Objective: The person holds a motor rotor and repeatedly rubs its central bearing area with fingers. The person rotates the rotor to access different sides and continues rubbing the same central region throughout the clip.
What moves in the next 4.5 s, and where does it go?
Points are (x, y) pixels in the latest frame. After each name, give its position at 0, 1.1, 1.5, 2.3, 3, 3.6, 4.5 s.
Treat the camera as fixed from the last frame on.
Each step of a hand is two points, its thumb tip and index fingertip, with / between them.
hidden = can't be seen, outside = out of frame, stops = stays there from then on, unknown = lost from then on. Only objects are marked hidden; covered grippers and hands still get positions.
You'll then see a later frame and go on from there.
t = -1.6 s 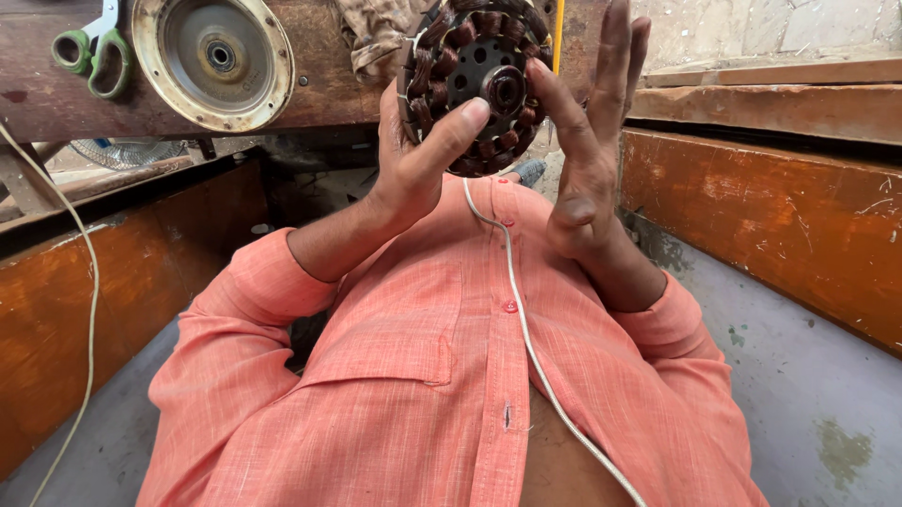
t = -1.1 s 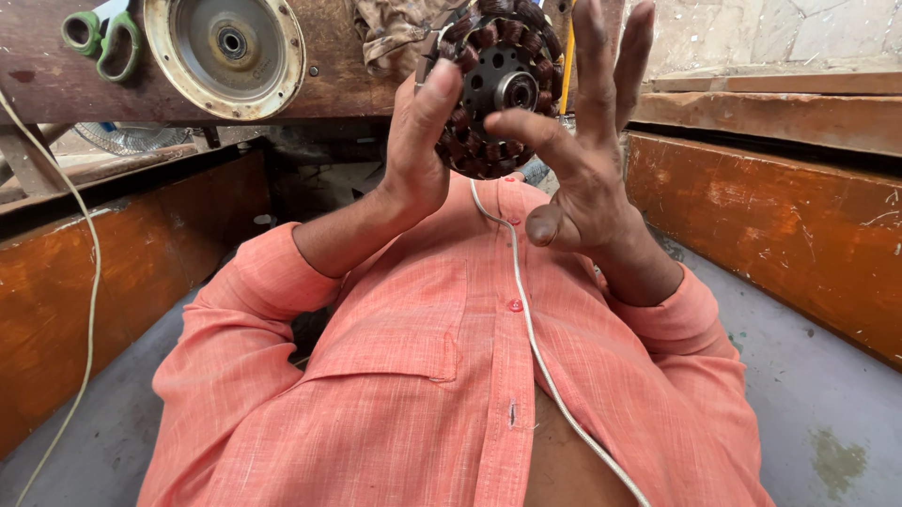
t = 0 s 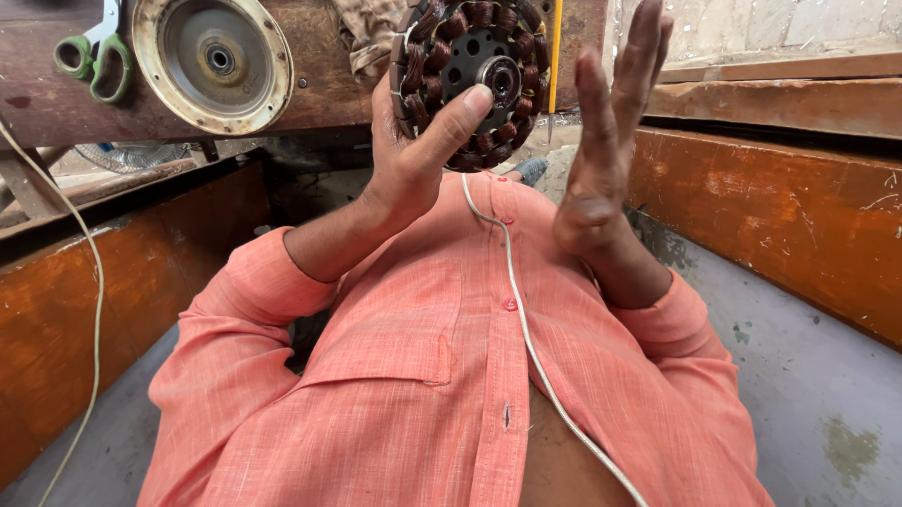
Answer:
left hand: (476, 98)/(475, 44) (474, 94)/(491, 62) (472, 94)/(495, 46) (444, 85)/(469, 43) (374, 64)/(448, 31) (429, 87)/(473, 53) (473, 110)/(473, 58)
right hand: (570, 221)/(577, 72) (672, 140)/(534, 94) (602, 203)/(547, 92) (576, 209)/(522, 76) (509, 231)/(464, 90) (649, 144)/(521, 55) (569, 170)/(509, 49)

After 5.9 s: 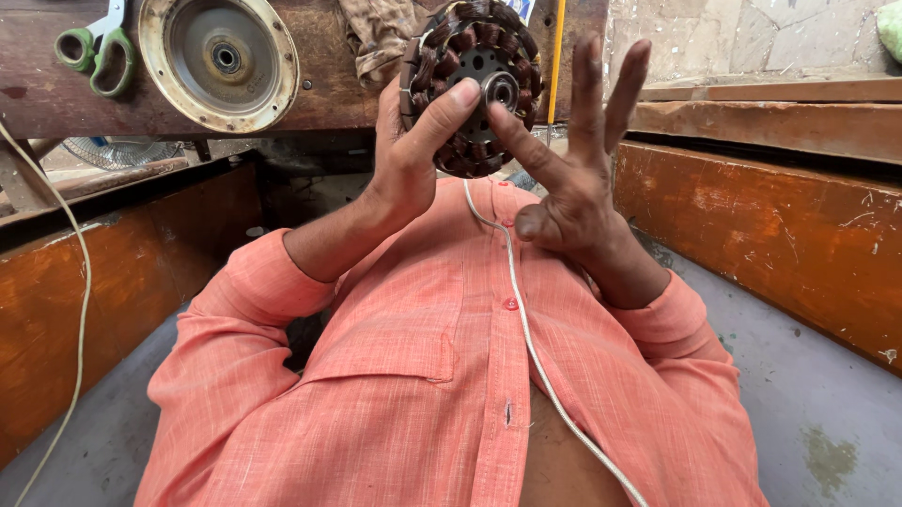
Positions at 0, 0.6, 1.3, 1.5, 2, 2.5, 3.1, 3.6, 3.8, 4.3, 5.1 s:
left hand: (468, 95)/(484, 69) (485, 107)/(490, 56) (485, 104)/(492, 70) (483, 100)/(490, 66) (483, 95)/(488, 50) (481, 96)/(491, 53) (477, 95)/(487, 58) (477, 102)/(498, 59) (488, 112)/(495, 69) stops
right hand: (521, 229)/(492, 112) (560, 215)/(521, 89) (606, 196)/(504, 92) (595, 216)/(509, 111) (514, 223)/(515, 107) (534, 231)/(512, 110) (551, 229)/(516, 109) (625, 192)/(544, 74) (609, 186)/(525, 75) (566, 180)/(519, 54) (540, 217)/(519, 76)

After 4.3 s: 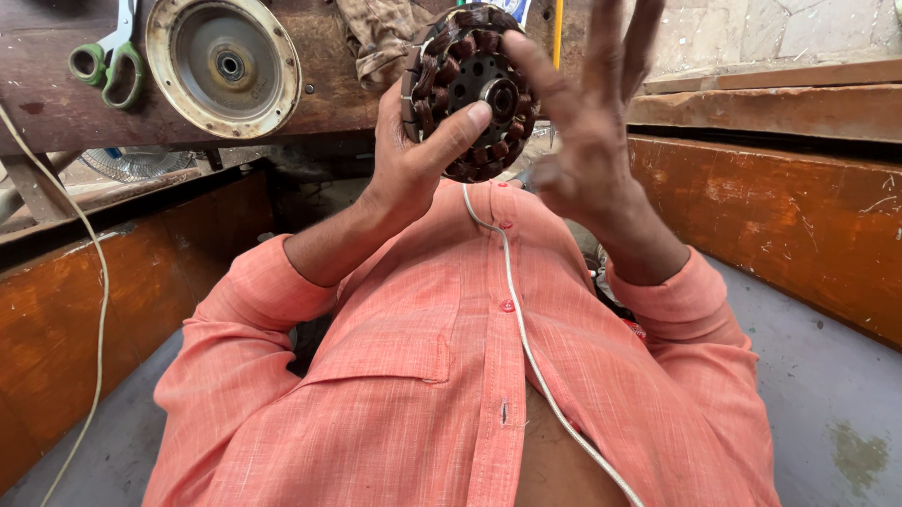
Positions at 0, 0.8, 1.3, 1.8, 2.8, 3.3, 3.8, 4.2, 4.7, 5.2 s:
copper-wound motor rotor with shaft and bearing: (471, 93) (470, 91) (458, 91) (464, 89) (438, 78) (431, 74) (444, 74) (462, 62) outside (671, 25)
left hand: (480, 114)/(480, 65) (476, 110)/(482, 59) (446, 93)/(471, 64) (441, 80)/(473, 62) (409, 69)/(441, 43) (394, 66)/(438, 42) (418, 77)/(433, 45) (383, 30)/outside (555, 41)/outside outside
right hand: (555, 174)/(506, 49) (530, 212)/(506, 71) (513, 235)/(487, 116) (499, 238)/(495, 113) (489, 199)/(462, 73) (471, 168)/(475, 40) (454, 102)/outside (478, 93)/outside (644, 19)/outside (644, 35)/outside

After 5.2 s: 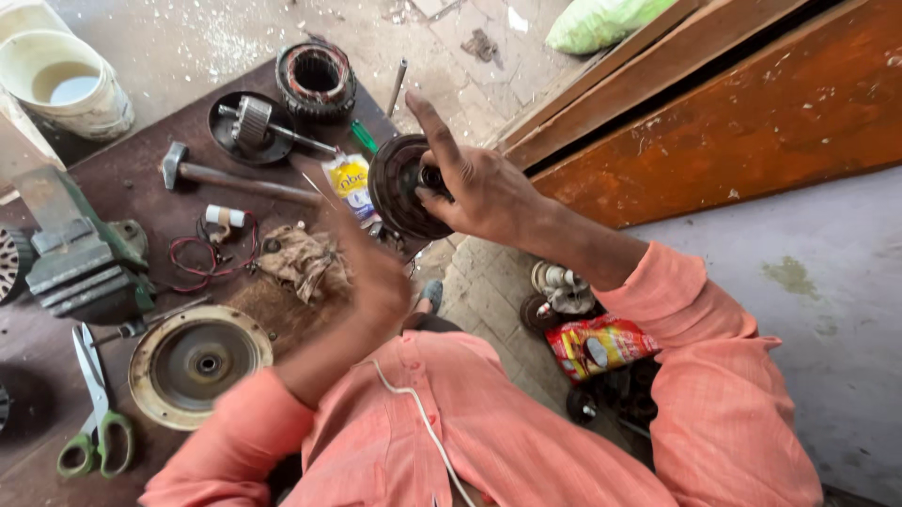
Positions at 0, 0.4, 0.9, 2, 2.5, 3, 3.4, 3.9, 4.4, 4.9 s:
copper-wound motor rotor with shaft and bearing: (419, 186) (423, 171) (438, 161) (446, 168) (450, 173) (449, 187) (493, 188) hidden hidden hidden
left hand: (352, 162)/(283, 111) (390, 155)/(303, 120) (281, 63)/(166, 48) (338, 259)/(292, 227) (336, 247)/(291, 214) (351, 261)/(295, 241) (334, 264)/(285, 238) (351, 252)/(315, 220) (316, 289)/(269, 265) (466, 330)/(427, 270)
right hand: (418, 192)/(422, 91) (427, 184)/(438, 77) (440, 173)/(463, 76) (449, 178)/(470, 65) (452, 184)/(466, 77) (452, 198)/(463, 95) (497, 206)/(527, 94) (483, 218)/(479, 171) unknown

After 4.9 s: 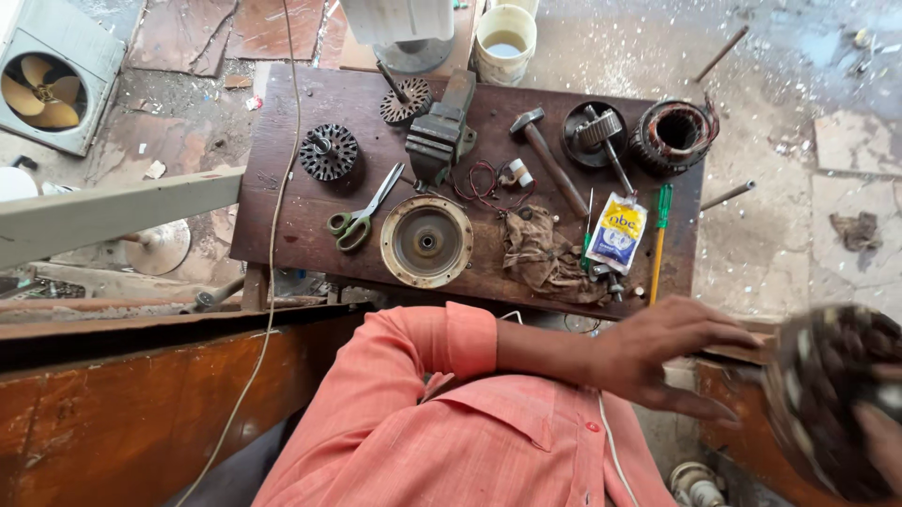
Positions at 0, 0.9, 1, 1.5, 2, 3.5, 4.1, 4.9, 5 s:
copper-wound motor rotor with shaft and bearing: hidden (776, 334) (771, 340) (788, 347) (779, 346) (764, 331) (754, 331) (746, 333) (746, 335)
left hand: (704, 409)/(732, 340) (711, 360)/(716, 324) (708, 351)/(725, 340) (724, 356)/(745, 348) (719, 359)/(744, 338) (717, 354)/(719, 313) stops

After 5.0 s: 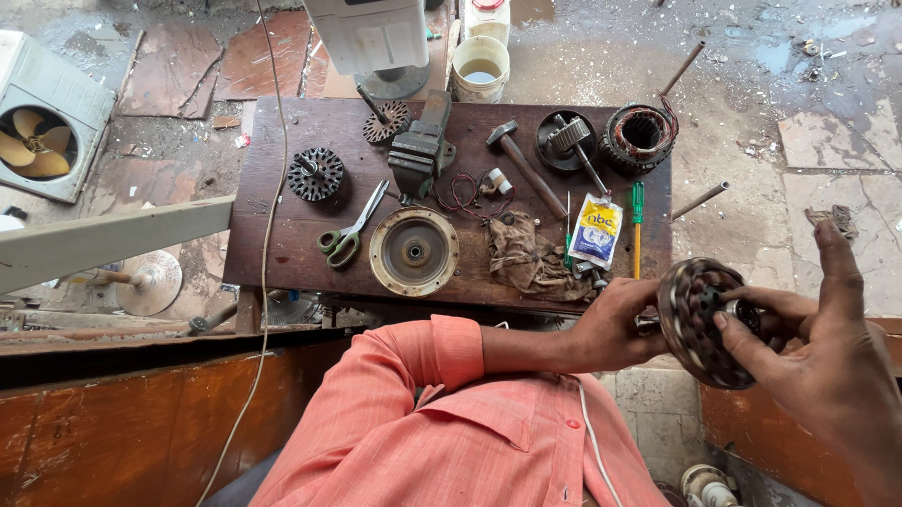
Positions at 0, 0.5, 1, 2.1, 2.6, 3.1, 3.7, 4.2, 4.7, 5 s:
copper-wound motor rotor with shaft and bearing: (712, 323) (711, 322) (708, 327) (708, 325) (704, 327) (678, 310) (687, 314) (695, 318) (696, 300) (690, 315)
left hand: (682, 341)/(682, 306) (658, 334)/(670, 330) (670, 344)/(680, 323) (663, 346)/(679, 334) (665, 346)/(678, 342) (646, 330)/(670, 320) (646, 340)/(664, 324) (646, 327)/(678, 318) (655, 316)/(674, 293) (635, 320)/(662, 312)
right hand: (727, 331)/(831, 228) (729, 335)/(827, 230) (727, 337)/(831, 234) (720, 339)/(824, 235) (718, 334)/(824, 226) (765, 364)/(834, 302) (716, 342)/(737, 303) (709, 331)/(728, 299) (705, 321)/(724, 288) (700, 326)/(716, 291)

